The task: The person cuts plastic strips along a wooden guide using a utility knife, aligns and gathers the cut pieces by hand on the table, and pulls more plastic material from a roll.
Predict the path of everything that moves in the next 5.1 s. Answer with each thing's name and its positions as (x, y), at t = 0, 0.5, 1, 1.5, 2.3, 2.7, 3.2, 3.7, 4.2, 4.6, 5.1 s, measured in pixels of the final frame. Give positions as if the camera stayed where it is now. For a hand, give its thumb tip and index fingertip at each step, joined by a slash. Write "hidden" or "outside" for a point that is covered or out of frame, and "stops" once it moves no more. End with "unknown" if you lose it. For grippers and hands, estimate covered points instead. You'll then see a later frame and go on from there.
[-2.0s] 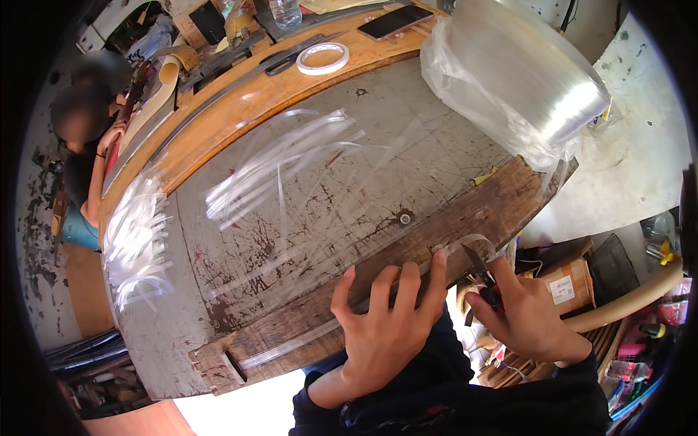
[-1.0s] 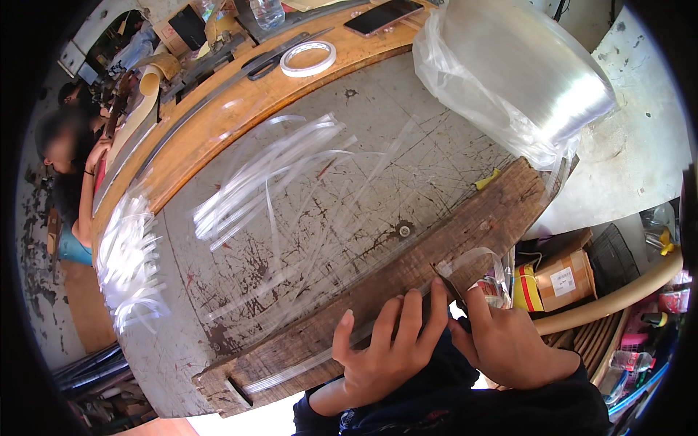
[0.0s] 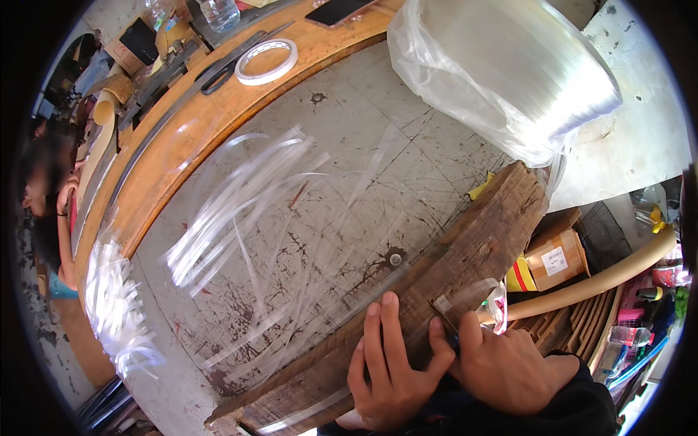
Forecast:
red and black utility knife: (458, 342) (459, 340) (502, 284) (509, 318) (378, 432) outside (282, 417) (273, 401) (271, 405) (270, 405) (314, 390)
clear plastic strip: (345, 392) (338, 381) (339, 366) (329, 360) (308, 346) hidden hidden hidden hidden hidden hidden
clear plastic strip: (494, 283) (494, 283) (467, 291) (479, 339) (441, 358) (418, 399) (327, 431) (313, 417) (317, 414) (317, 412) (307, 412)
left hand: (428, 322)/(423, 317) (434, 329)/(421, 307) (422, 382)/(378, 364) (415, 365)/(371, 323) (355, 435)/(340, 430) outside (261, 434)/outside (252, 434)/(251, 428) (272, 434)/(269, 431) (305, 426)/(277, 420) (291, 424)/(270, 423)
right hand: (451, 359)/(438, 328) (446, 356)/(473, 336) (481, 284)/(495, 262) (475, 323)/(484, 316) outside/(359, 422) outside/(330, 429) outside/(304, 429) (279, 424)/(298, 415) (280, 425)/(299, 417) (274, 427)/(297, 420) (313, 418)/(333, 400)

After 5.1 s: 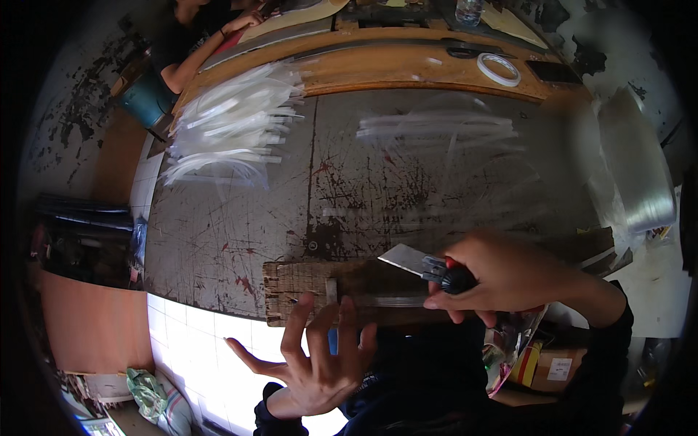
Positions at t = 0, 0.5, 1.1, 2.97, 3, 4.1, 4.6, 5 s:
red and black utility knife: (455, 276) (578, 250) (563, 249) (541, 325) (548, 321) (531, 333) (528, 334) (526, 331)
clear plastic strip: (420, 302) (468, 289) (470, 290) (471, 288) (471, 288) (465, 300) (490, 278) (478, 289)
left hand: (353, 323)/(337, 310) (329, 324)/(323, 313) (332, 319)/(329, 311) (395, 317)/(385, 299) (429, 317)/(425, 298) (513, 300)/(523, 291) (532, 284)/(544, 273) (529, 290)/(533, 280)
right hand: (432, 305)/(453, 299) (556, 269)/(571, 268) (550, 270)/(570, 263) (518, 344)/(533, 310) (526, 334)/(544, 305) (520, 343)/(539, 324) (518, 348)/(539, 326) (516, 339)/(536, 319)

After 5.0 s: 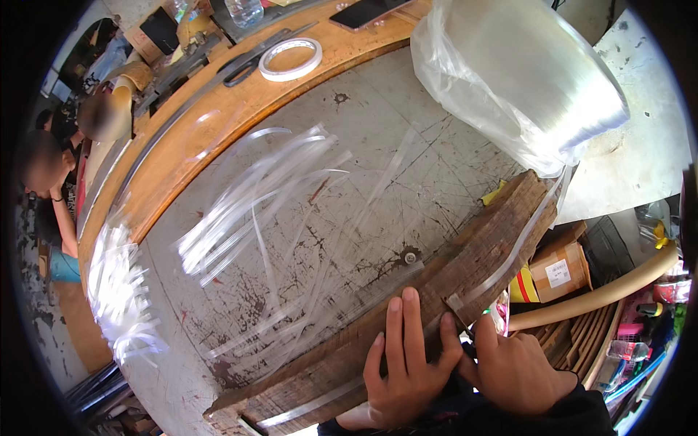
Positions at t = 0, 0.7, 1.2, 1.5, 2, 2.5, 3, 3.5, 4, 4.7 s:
red and black utility knife: (471, 349) (481, 356) (519, 347) (596, 245) (609, 218) (585, 210) (600, 233) (616, 252) (608, 179) (463, 292)
clear plastic strip: (360, 383) (350, 395) (375, 410) (492, 319) (534, 194) (504, 190) (540, 260) (453, 337) (515, 264) (519, 249)
long clear plastic strip: (511, 254) (511, 254) (511, 254) (511, 254) (525, 248) (509, 258) (485, 269) (478, 311) (505, 264) (522, 245)
left hand: (447, 325)/(443, 319) (439, 378)/(440, 387) (431, 386)/(442, 387) (407, 369)/(418, 367) (479, 293)/(482, 278) (453, 306)/(440, 312) (420, 316)/(412, 305) (416, 350)/(397, 333) (433, 318)/(444, 292) (405, 333)/(382, 330)
right hand: (463, 361)/(480, 330) (450, 380)/(452, 367) (485, 359)/(491, 354) (594, 228)/(592, 224) (615, 195)/(611, 190) (585, 186)/(581, 186) (590, 208)/(588, 206) (619, 234)/(603, 193) (575, 185)/(585, 175) (458, 300)/(452, 284)

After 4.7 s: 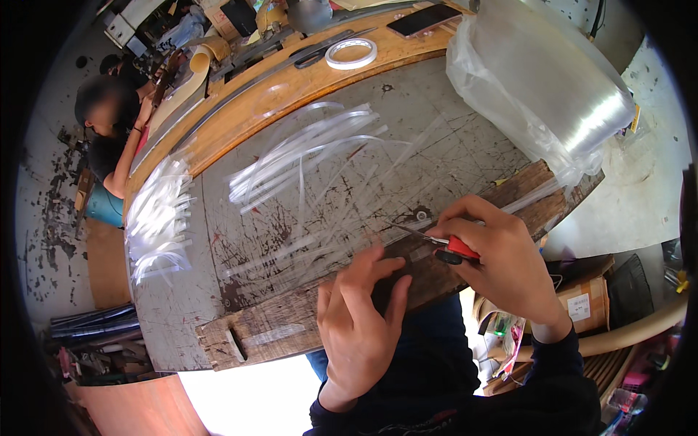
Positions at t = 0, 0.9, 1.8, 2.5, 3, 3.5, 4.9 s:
red and black utility knife: (458, 250) (455, 256) (445, 256) (593, 195) (589, 175) (585, 168) (582, 161)
clear plastic strip: (507, 208) (500, 213) (507, 212) (495, 221) (495, 218) (495, 215) (501, 211)
long clear plastic strip: (513, 208) (508, 212) (521, 211) (504, 219) (500, 218) (500, 215) (507, 212)
left hand: (400, 280)/(376, 255) (402, 294)/(403, 290) (434, 296)/(421, 288) (426, 296)/(415, 289) (426, 295)/(414, 290) (426, 297)/(413, 289) (446, 301)/(423, 280)
right hand: (453, 259)/(447, 237) (447, 267)/(441, 245) (452, 266)/(439, 245) (576, 194)/(575, 182) (575, 181)/(577, 180) (571, 174)/(573, 166) (573, 176)/(573, 174)

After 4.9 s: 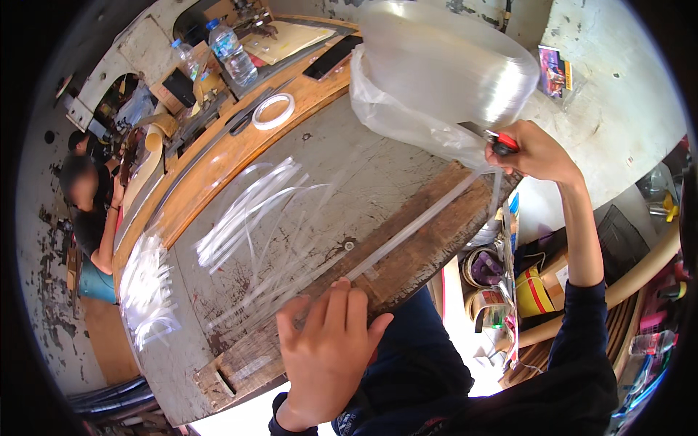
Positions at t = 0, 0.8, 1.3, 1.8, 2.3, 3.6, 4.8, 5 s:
red and black utility knife: (505, 143) (511, 137) (513, 180) (498, 184) (498, 183) (492, 170) (360, 149) (357, 149)
clear plastic strip: (420, 222) (482, 160) (470, 147) (471, 146) (473, 147) (476, 152) hidden hidden
long clear plastic strip: (422, 222) (494, 184) hidden hidden hidden hidden hidden hidden
left hand: (384, 316)/(354, 302) (479, 157)/(474, 159) (463, 150)/(462, 152) (464, 152)/(465, 157) (465, 150)/(466, 150) (470, 153)/(470, 151) (275, 325)/(251, 256) (270, 304)/(248, 244)
right hand: (500, 161)/(499, 159) (496, 158)/(497, 161) (500, 183)/(513, 172) (486, 190)/(499, 180) (487, 192)/(499, 179) (492, 177)/(499, 166) (380, 161)/(378, 139) (380, 163)/(374, 139)

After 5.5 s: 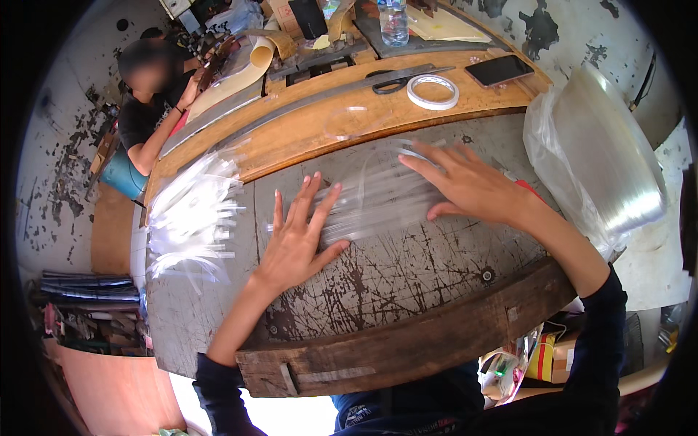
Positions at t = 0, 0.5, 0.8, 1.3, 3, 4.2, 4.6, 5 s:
left hand: (347, 252)/(337, 191) (330, 242)/(318, 195) (332, 233)/(329, 189) (320, 232)/(312, 182) (331, 243)/(316, 177) (342, 253)/(314, 173) (344, 247)/(334, 188) (340, 230)/(331, 185)
right hand: (434, 219)/(412, 166) (456, 179)/(443, 162) (436, 207)/(420, 162) (460, 207)/(452, 141) (490, 210)/(468, 155) (484, 198)/(465, 138) (483, 192)/(467, 139) (482, 168)/(470, 133)

